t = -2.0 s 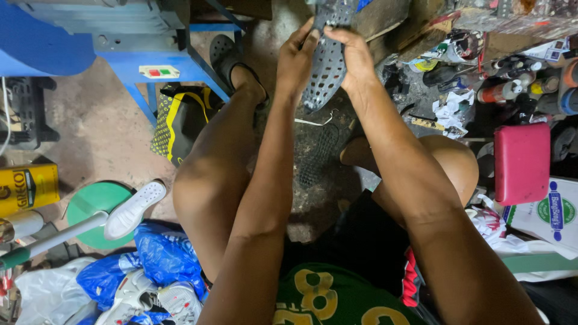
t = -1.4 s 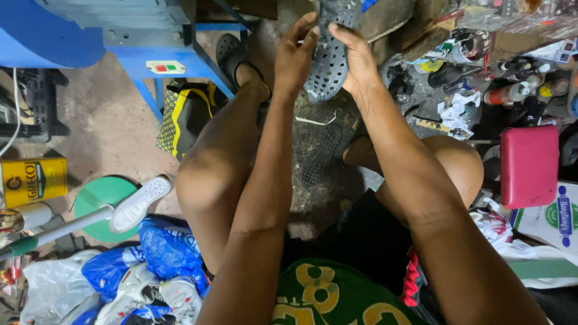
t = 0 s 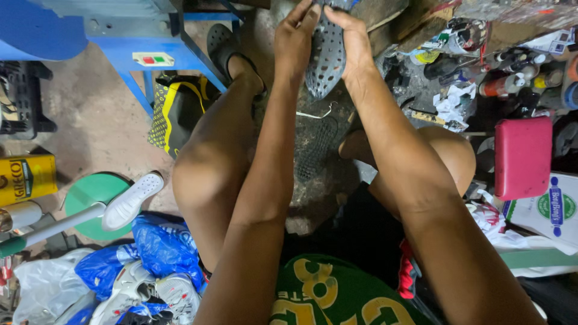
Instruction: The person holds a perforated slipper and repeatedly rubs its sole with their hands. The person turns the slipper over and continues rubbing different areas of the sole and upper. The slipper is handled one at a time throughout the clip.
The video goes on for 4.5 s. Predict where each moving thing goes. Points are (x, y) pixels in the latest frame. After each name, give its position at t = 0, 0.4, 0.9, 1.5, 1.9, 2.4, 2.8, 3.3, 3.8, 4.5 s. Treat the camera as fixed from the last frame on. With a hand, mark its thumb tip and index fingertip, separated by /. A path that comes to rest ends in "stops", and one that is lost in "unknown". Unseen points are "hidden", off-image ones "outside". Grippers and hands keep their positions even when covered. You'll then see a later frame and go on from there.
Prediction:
gray perforated slipper: (328, 42) (323, 47) (326, 45) (328, 41) (322, 47) (324, 46) (326, 47) (322, 52) (327, 50) (329, 46)
left hand: (315, 8)/outside (311, 24)/(306, 4) (309, 12)/outside (316, 5)/(325, 2) (311, 27)/(310, 4) (310, 21)/(315, 0) (314, 11)/(320, 0) (311, 27)/(310, 0) (314, 12)/(323, 19) (316, 8)/(323, 12)
right hand: (330, 10)/(321, 11) (322, 18)/(315, 20) (320, 7)/(310, 15) outside/(317, 7) (321, 13)/(311, 17) (322, 9)/(311, 12) (333, 1)/(315, 10) (325, 18)/(312, 21) (326, 11)/(314, 14) (326, 6)/(316, 11)

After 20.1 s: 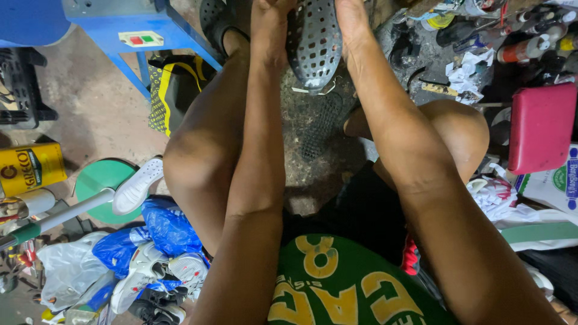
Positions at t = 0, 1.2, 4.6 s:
gray perforated slipper: (315, 25) (322, 24) (309, 13)
left hand: outside/(293, 5) outside outside

